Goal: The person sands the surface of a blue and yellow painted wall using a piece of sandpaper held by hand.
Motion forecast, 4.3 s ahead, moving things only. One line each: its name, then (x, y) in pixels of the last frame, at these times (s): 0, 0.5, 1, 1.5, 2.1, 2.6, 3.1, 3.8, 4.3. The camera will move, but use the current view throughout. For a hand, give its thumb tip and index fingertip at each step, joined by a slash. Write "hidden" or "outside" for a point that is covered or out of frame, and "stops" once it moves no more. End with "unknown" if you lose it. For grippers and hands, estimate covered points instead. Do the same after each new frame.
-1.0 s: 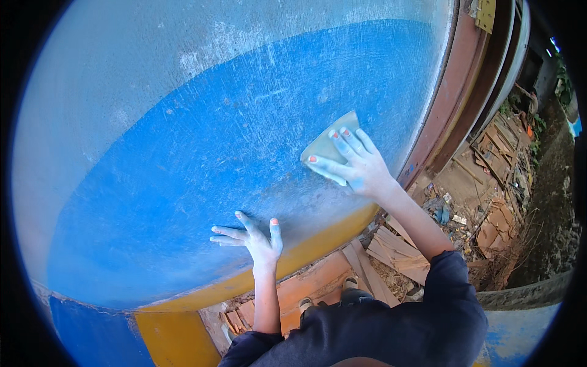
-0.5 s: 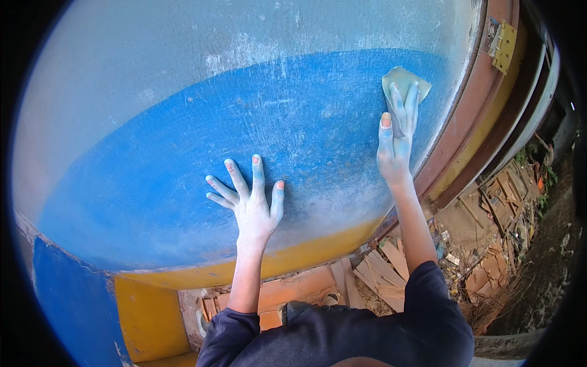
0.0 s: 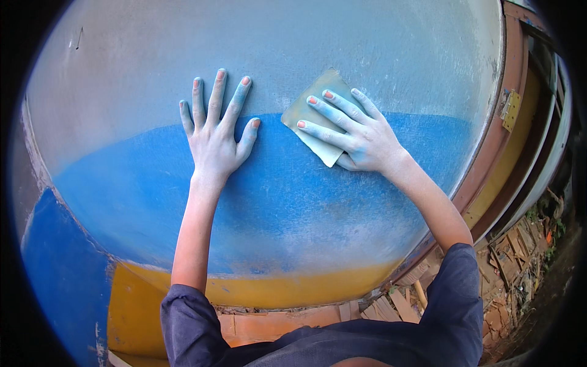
pale green sandpaper sheet: (323, 116) (266, 29) (195, 71) (217, 70) (361, 111) (286, 138) (316, 42) (378, 154) (430, 155)
left hand: (256, 119)/(247, 84) (217, 137)/(201, 108) (213, 163)/(193, 139) unknown
right hand: (333, 131)/(313, 111) (261, 65)/(232, 42) (211, 92)/(174, 80) (232, 96)/(197, 80) (320, 140)/(319, 110) (299, 145)/(271, 127) (285, 85)/(272, 54) (366, 170)/(369, 146) (402, 175)/(414, 150)

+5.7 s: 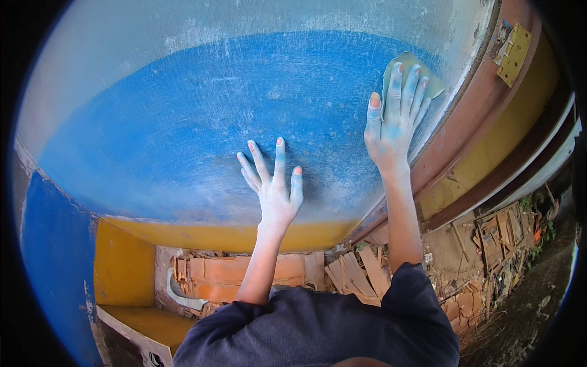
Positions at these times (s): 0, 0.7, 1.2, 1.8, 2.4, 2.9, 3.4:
pale green sandpaper sheet: (412, 85) (294, 42) (226, 124) (252, 146) (246, 160) (214, 173) (190, 196)
left hand: (299, 169)/(278, 141) (227, 161)/(207, 134) (253, 152)/(227, 120) (274, 150)/(256, 129) (270, 148)/(243, 130) (236, 164)/(205, 155) (202, 188)/(181, 183)
right hand: (360, 107)/(382, 74) (284, 88)/(248, 57) (260, 127)/(239, 118) (307, 147)/(299, 127) (305, 146)/(296, 131) (273, 154)/(263, 140) (202, 165)/(191, 152)

